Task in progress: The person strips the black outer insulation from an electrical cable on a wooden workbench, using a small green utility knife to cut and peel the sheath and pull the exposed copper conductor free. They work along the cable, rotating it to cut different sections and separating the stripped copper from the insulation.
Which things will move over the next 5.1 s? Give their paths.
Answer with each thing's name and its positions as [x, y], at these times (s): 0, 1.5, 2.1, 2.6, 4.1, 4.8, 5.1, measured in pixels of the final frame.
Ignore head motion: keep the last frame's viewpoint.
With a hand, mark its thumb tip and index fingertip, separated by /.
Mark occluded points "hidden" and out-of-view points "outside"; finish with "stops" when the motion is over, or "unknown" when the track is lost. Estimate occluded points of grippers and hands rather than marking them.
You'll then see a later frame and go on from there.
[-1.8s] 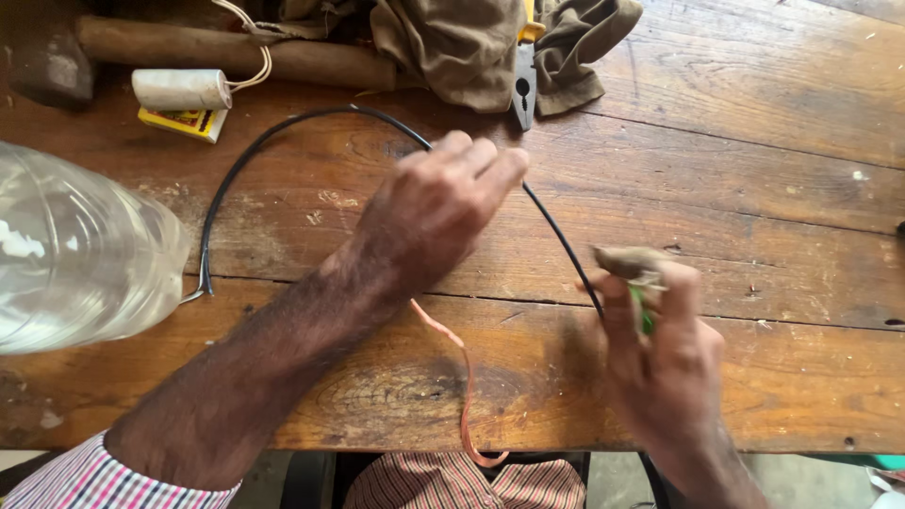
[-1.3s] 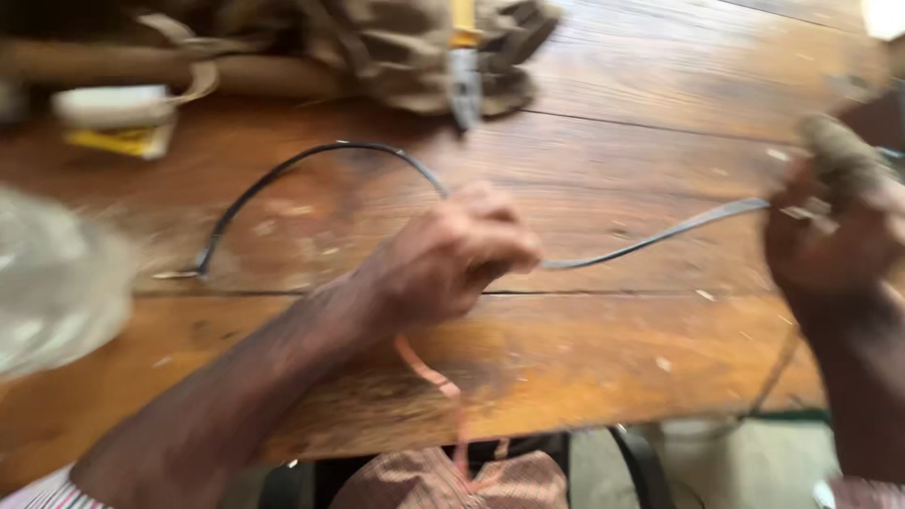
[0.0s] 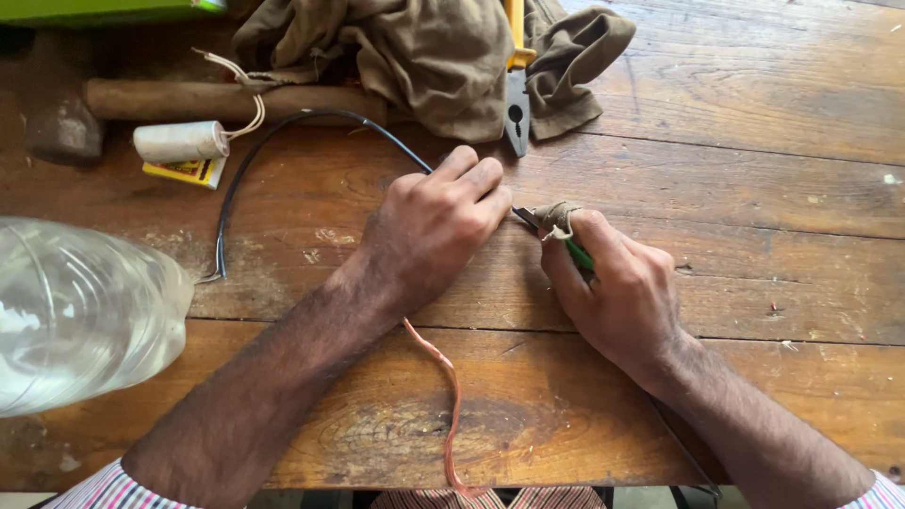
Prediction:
black electrical cable: [419, 161] [521, 224] [520, 226] [522, 235] [506, 234] stops
bare copper wire: [455, 389] [468, 398] [465, 400] [465, 406] [443, 401] stops
small green utility knife: [568, 246] [588, 285] [593, 295] [600, 314] hidden hidden hidden
left hand: [488, 209]/[492, 201] [511, 209]/[502, 204] [508, 209]/[502, 202] [507, 213]/[501, 207] [487, 202]/[480, 202] stops
right hand: [549, 244]/[560, 223] [563, 274]/[570, 263] [564, 284]/[570, 269] [569, 302]/[579, 287] [558, 307]/[563, 298] [557, 311]/[564, 303] [558, 313]/[566, 306]

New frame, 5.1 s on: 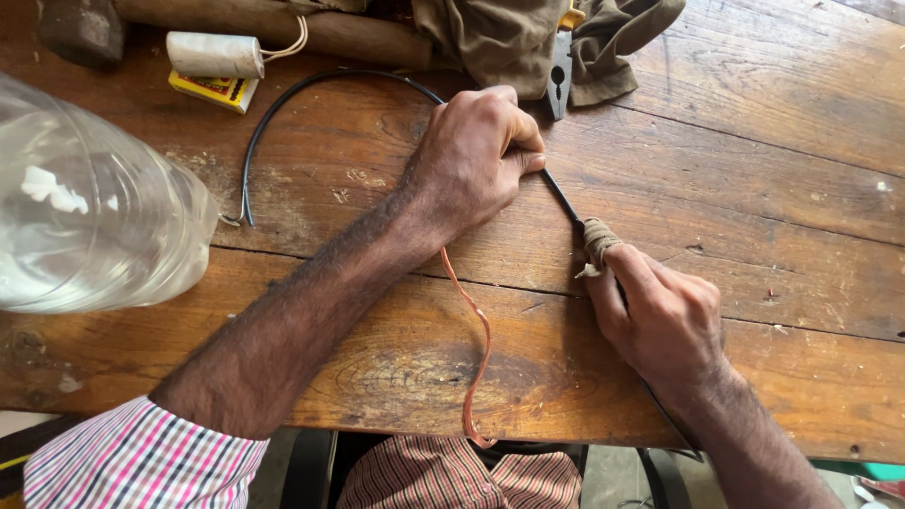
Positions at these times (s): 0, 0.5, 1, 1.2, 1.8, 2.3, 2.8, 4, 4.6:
black electrical cable: [556, 189] [559, 199] [561, 202] [560, 204] [568, 209] [585, 232] [606, 266] [614, 272] [604, 281]
bare copper wire: [488, 336] [489, 341] [489, 342] [487, 343] [494, 348] [503, 362] [522, 377] [530, 339] [517, 348]
small green utility knife: hidden [627, 311] hidden hidden hidden hidden hidden [652, 364] [646, 378]
left hand: [543, 159]/[536, 156] [543, 164]/[535, 157] [544, 165]/[535, 156] [542, 166]/[534, 161] [548, 172]/[544, 160] [557, 193]/[557, 172] [582, 253]/[602, 229] [610, 261]/[575, 238] [602, 268]/[567, 243]
right hand: [595, 268]/[605, 261] [603, 295]/[616, 288] [609, 311]/[619, 304] [608, 319]/[618, 309] [627, 344]/[638, 339] [644, 363]/[657, 359] [629, 356]/[647, 346] [633, 330]/[637, 316] [625, 353]/[637, 338]

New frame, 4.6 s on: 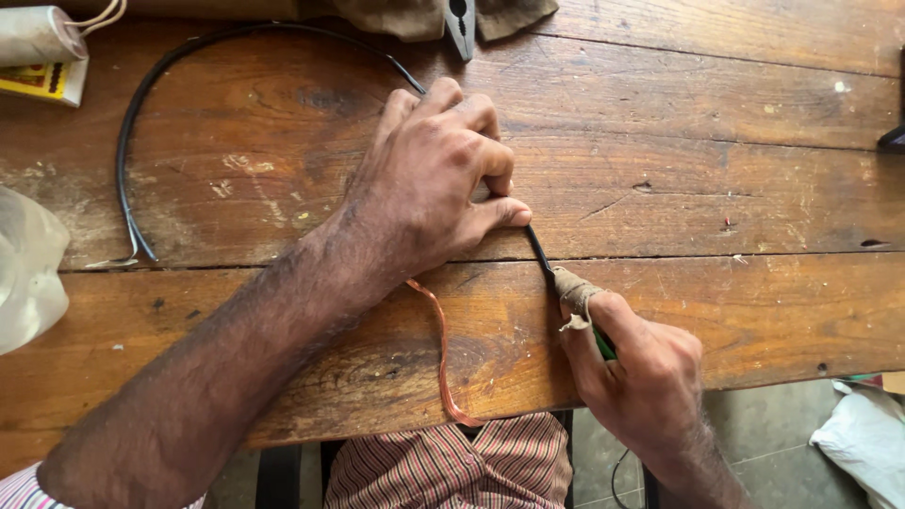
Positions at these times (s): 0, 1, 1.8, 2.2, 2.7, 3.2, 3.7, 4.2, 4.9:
black electrical cable: [534, 243] [548, 269] [544, 238] [558, 253] [563, 250] [570, 252] [538, 222] [537, 227] [534, 310]
bare copper wire: [443, 336] [443, 352] [434, 308] [440, 323] [446, 318] [453, 319] [439, 314] [439, 314] [396, 285]
small green utility knife: [601, 341] [627, 346] [624, 264] stops
left hand: [530, 229]/[488, 204] [536, 239]/[504, 214] [529, 221]/[504, 191] [540, 231]/[518, 201] [548, 232]/[522, 202] [555, 233]/[531, 205] [522, 203]/[516, 146] [517, 199]/[473, 122] [475, 141]/[484, 136]
right hand: [570, 321]/[580, 302] [621, 338]/[637, 289] outside outside outside outside outside outside [525, 198]/[544, 149]

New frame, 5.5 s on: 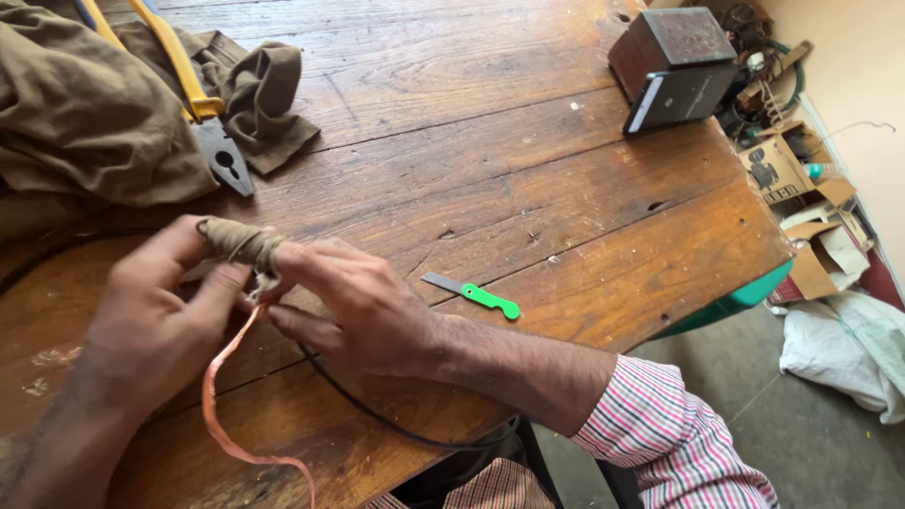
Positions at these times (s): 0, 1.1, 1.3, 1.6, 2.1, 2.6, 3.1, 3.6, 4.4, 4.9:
black electrical cable: [317, 366] [285, 304] [288, 303] [287, 302] [287, 292] [297, 293] [292, 292] [292, 294] [300, 292] [301, 295]
bare copper wire: [209, 403] [352, 375] [380, 387] stops
left hand: [245, 260]/[255, 244] [213, 252]/[219, 252] [232, 261]/[202, 255] [232, 258]/[200, 248] [236, 248]/[214, 238] [251, 249]/[222, 242] [245, 250]/[212, 243] [245, 251]/[211, 243] [252, 248]/[218, 240] [254, 253]/[217, 246]
right hand: [268, 318]/[268, 257] [415, 489]/[411, 434] [565, 280]/[604, 237] [738, 121]/[826, 76] [731, 108]/[805, 68] [724, 116]/[793, 74] [722, 122]/[791, 80] [724, 116]/[766, 72] [723, 124]/[754, 87] [730, 122]/[747, 84]

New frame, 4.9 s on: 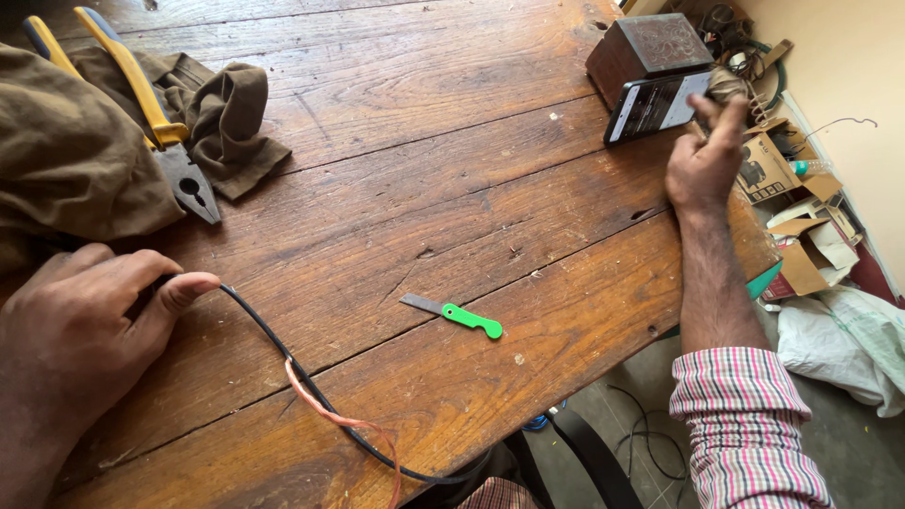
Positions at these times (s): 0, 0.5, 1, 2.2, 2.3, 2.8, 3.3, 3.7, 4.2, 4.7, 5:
black electrical cable: [266, 329] [266, 330] [267, 331] [250, 346] [244, 349] [188, 375] [164, 398] [93, 435] [135, 450] [193, 469] outside
bare copper wire: [351, 423] [351, 423] [351, 423] [351, 423] [351, 423] [351, 423] [347, 489] outside outside outside [391, 493]
small green utility knife: [457, 314] [457, 314] [457, 314] [457, 314] [457, 314] [454, 316] [430, 316] stops
left hand: [212, 289]/[173, 283] [212, 288]/[171, 282] [213, 289]/[172, 283] [202, 300]/[160, 290] [203, 300]/[162, 293] [188, 302]/[149, 297] [181, 314]/[159, 312] [145, 329]/[138, 316] [140, 305]/[142, 312] [163, 310]/[140, 303] [199, 358]/[157, 311]
right hand: [707, 130]/[721, 92] [705, 127]/[728, 92] [712, 128]/[732, 99] [593, 186]/[591, 170] [522, 244]/[522, 223] [454, 349]/[458, 326] [301, 474]/[267, 447] outside outside outside [270, 491]/[267, 474]

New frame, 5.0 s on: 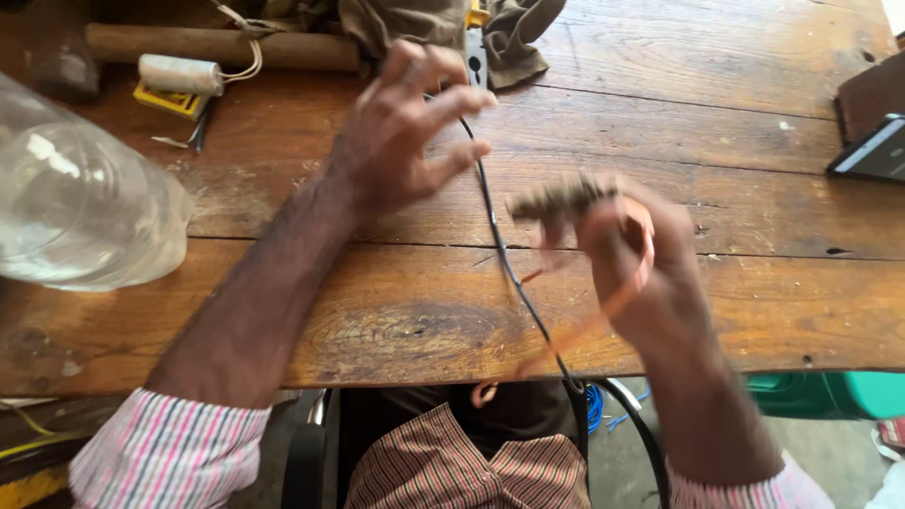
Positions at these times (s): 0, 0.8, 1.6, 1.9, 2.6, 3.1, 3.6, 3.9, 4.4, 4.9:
black electrical cable: [493, 229] [518, 154] [564, 129] [542, 166] [472, 23] [541, 109] [523, 86] [498, 85] [477, 112] [469, 113]
bare copper wire: [622, 294] [426, 269] [492, 239] [473, 258] [381, 288] [390, 239] [401, 235] [402, 240] [418, 245] [405, 243]
small green utility knife: [618, 232] [618, 232] [602, 263] [552, 301] [706, 62] [600, 90] [563, 121] [540, 110] [528, 115] [521, 122]
left hand: [489, 161]/[485, 114] [512, 227]/[520, 219] [526, 187]/[548, 188] [502, 148]/[522, 134] [451, 88]/[446, 89] [460, 92]/[462, 74] [458, 75]/[457, 59] [457, 76]/[454, 68] [451, 108]/[457, 88] [442, 110]/[433, 106]
right hand: [592, 223]/[554, 234] [571, 225]/[604, 164] [618, 248]/[652, 204] [578, 302]/[617, 246] [710, 69]/[764, 11] [613, 87]/[604, 64] [553, 105]/[562, 94] [530, 98]/[540, 86] [509, 102]/[519, 95] [501, 109]/[514, 107]

